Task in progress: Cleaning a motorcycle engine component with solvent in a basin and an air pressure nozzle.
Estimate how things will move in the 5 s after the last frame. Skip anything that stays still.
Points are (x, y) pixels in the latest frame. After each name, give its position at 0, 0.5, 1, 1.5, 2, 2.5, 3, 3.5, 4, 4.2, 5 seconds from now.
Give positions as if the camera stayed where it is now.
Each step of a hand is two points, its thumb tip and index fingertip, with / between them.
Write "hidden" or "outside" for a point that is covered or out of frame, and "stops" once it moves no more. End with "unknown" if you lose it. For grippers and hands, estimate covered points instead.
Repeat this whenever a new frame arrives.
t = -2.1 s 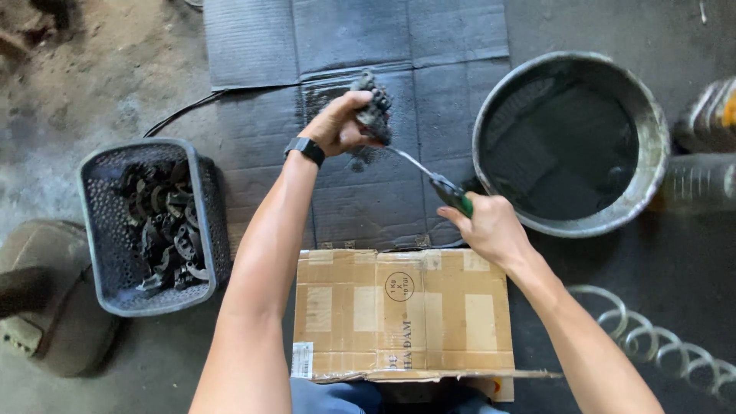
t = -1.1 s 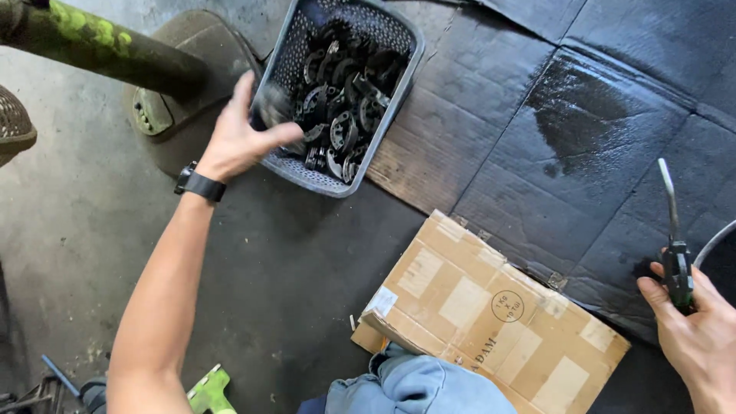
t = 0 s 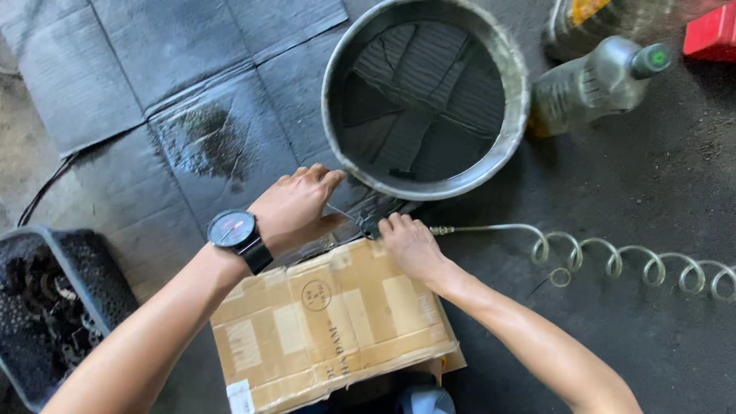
green air blow gun with coiled hose: (374, 225) (404, 221) stops
large stack of curved metal parts: hidden hidden hidden (430, 112) (391, 125) (381, 121) (392, 126) (391, 127) (389, 121) (388, 121) (405, 112)
left hand: (339, 224)/(338, 176) (336, 216)/(331, 176) (380, 141)/(376, 116) (419, 110)/(410, 104) (392, 122)/(394, 105) (389, 120)/(388, 110) (402, 123)/(403, 116) (397, 119)/(397, 109) (400, 118)/(399, 109) (398, 121)/(397, 109) (418, 119)/(414, 106)
right hand: (391, 240)/(391, 227) (405, 127)/(413, 98) (441, 135)/(444, 109) (442, 116)/(447, 103) (437, 147)/(437, 121) (436, 130)/(439, 103) (434, 108)/(450, 82) (424, 103)/(433, 94) (447, 122)/(444, 106) (448, 120)/(447, 99) (425, 81)/(423, 83)

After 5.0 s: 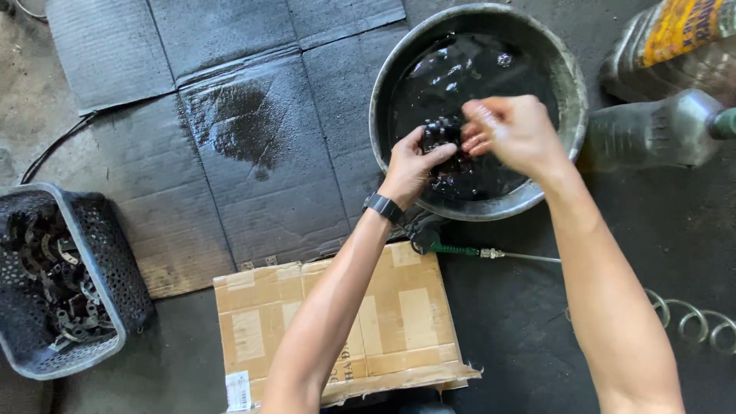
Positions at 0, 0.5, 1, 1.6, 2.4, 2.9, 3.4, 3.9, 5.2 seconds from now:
large stack of curved metal parts: (440, 139) (412, 137) (408, 141) (409, 146) (428, 152) (424, 152) (410, 158) stops
left hand: (454, 149)/(450, 134) (422, 138)/(421, 119) (419, 144)/(415, 124) (422, 147)/(424, 134) (433, 156)/(433, 145) (430, 155)/(433, 144) (392, 140)/(418, 130) (384, 139)/(407, 130) (387, 135)/(409, 126)
right hand: (468, 113)/(465, 113) (435, 126)/(436, 85) (459, 107)/(463, 81) (497, 126)/(503, 124) (457, 161)/(452, 140) (447, 156)/(448, 139) (425, 155)/(432, 119) (444, 134)/(451, 109) (475, 147)/(487, 131)

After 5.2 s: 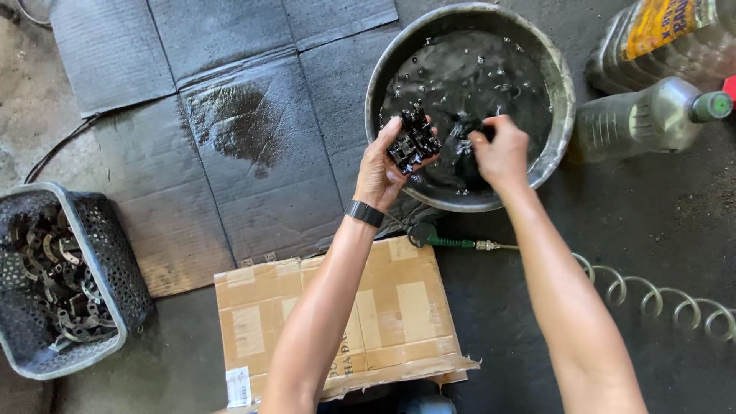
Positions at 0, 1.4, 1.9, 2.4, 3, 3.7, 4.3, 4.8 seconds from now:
large stack of curved metal parts: (413, 140) (419, 146) (401, 136) (400, 140) (407, 143) (430, 145) (413, 136) (412, 140)
left hand: (392, 122)/(413, 114) (425, 142)/(431, 128) (407, 131)/(412, 114) (404, 134)/(409, 117) (416, 139)/(419, 121) (437, 148)/(439, 133) (420, 136)/(424, 122) (412, 138)/(415, 121)
right hand: (475, 137)/(486, 121) (481, 123)/(494, 104) (452, 137)/(454, 113) (447, 146)/(443, 128) (493, 127)/(497, 98) (452, 133)/(457, 118) (445, 134)/(442, 125) (460, 158)/(449, 138)

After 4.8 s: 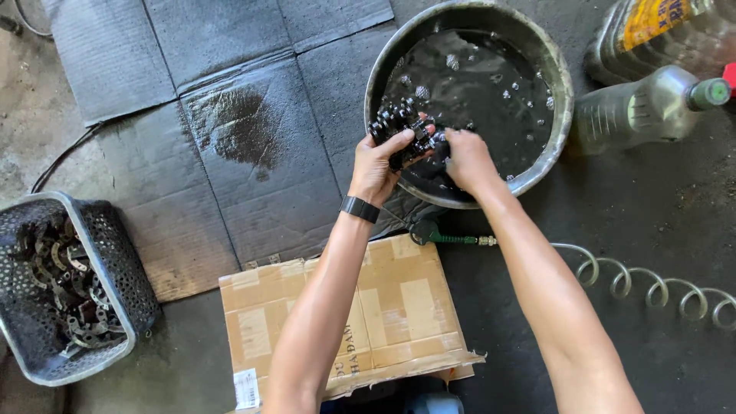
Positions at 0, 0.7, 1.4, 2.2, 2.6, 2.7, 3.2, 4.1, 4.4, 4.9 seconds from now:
large stack of curved metal parts: (408, 135) (408, 139) (421, 135) (405, 127) (405, 121) (405, 122) (406, 124) (418, 132) (420, 138) (430, 134)
left hand: (408, 132)/(411, 115) (416, 136)/(418, 118) (368, 113)/(420, 105) (354, 101)/(410, 91) (355, 94)/(403, 81) (357, 94)/(407, 83) (362, 102)/(409, 94) (382, 116)/(410, 109) (387, 120)/(419, 116) (363, 114)/(437, 113)
right hand: (457, 153)/(446, 133) (472, 123)/(478, 106) (405, 157)/(419, 147) (419, 135)/(419, 109) (452, 123)/(453, 120) (462, 111)/(458, 105) (482, 101)/(484, 87) (451, 122)/(452, 109) (454, 131)/(458, 113) (410, 164)/(450, 108)

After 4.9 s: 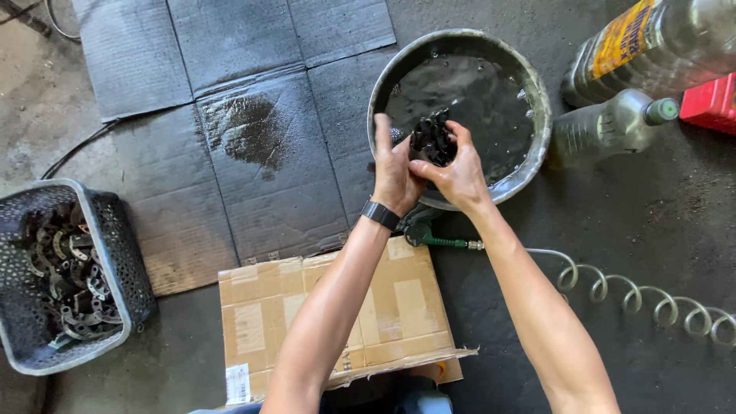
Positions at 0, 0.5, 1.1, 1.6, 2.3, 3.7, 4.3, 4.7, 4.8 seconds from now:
green air blow gun with coiled hose: (417, 233) (417, 233) (417, 233) (417, 233) (417, 233) (417, 233) (417, 233) (439, 228) (446, 228)
large stack of curved metal parts: (434, 140) (430, 145) (418, 133) (422, 135) (435, 124) (442, 112) (427, 94) (339, 68) (305, 86)
left hand: (376, 119)/(440, 122) (436, 139)/(443, 127) (419, 123)/(403, 112) (428, 128)/(406, 111) (453, 158)/(426, 89) (463, 141)/(427, 77) (445, 129)/(423, 57) (354, 100)/(333, 30) (325, 116)/(292, 46)
right hand: (416, 166)/(451, 120) (458, 145)/(451, 129) (419, 153)/(426, 123) (420, 160)/(431, 137) (464, 166)/(476, 140) (557, 127)/(543, 115) (479, 185)/(477, 177) (454, 246)/(455, 228) (460, 247)/(465, 234)

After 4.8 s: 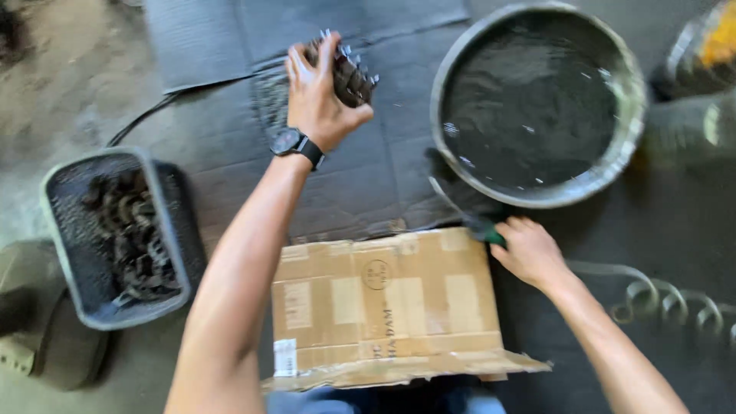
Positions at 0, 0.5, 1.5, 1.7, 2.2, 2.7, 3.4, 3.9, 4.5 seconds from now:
green air blow gun with coiled hose: (481, 228) (434, 160) (403, 142) (397, 144) (407, 125) (399, 130) (426, 144) (416, 172) (420, 175)
large stack of curved metal parts: (346, 72) (313, 95) (327, 101) (331, 102) (342, 107) (353, 109) (342, 100) stops
left hand: (364, 105)/(336, 30) (341, 117)/(299, 64) (354, 128)/(318, 72) (356, 132)/(326, 76) (363, 137)/(325, 70) (374, 144)/(327, 79) (364, 127)/(315, 71) (354, 107)/(306, 76) (352, 103)/(305, 78)
right hand: (495, 249)/(500, 235) (419, 179)/(419, 187) (388, 160)/(401, 178) (383, 159)/(397, 178) (382, 151)/(393, 168) (383, 144)/(395, 163) (403, 166)/(417, 184) (402, 187)/(416, 186) (403, 192)/(425, 195)

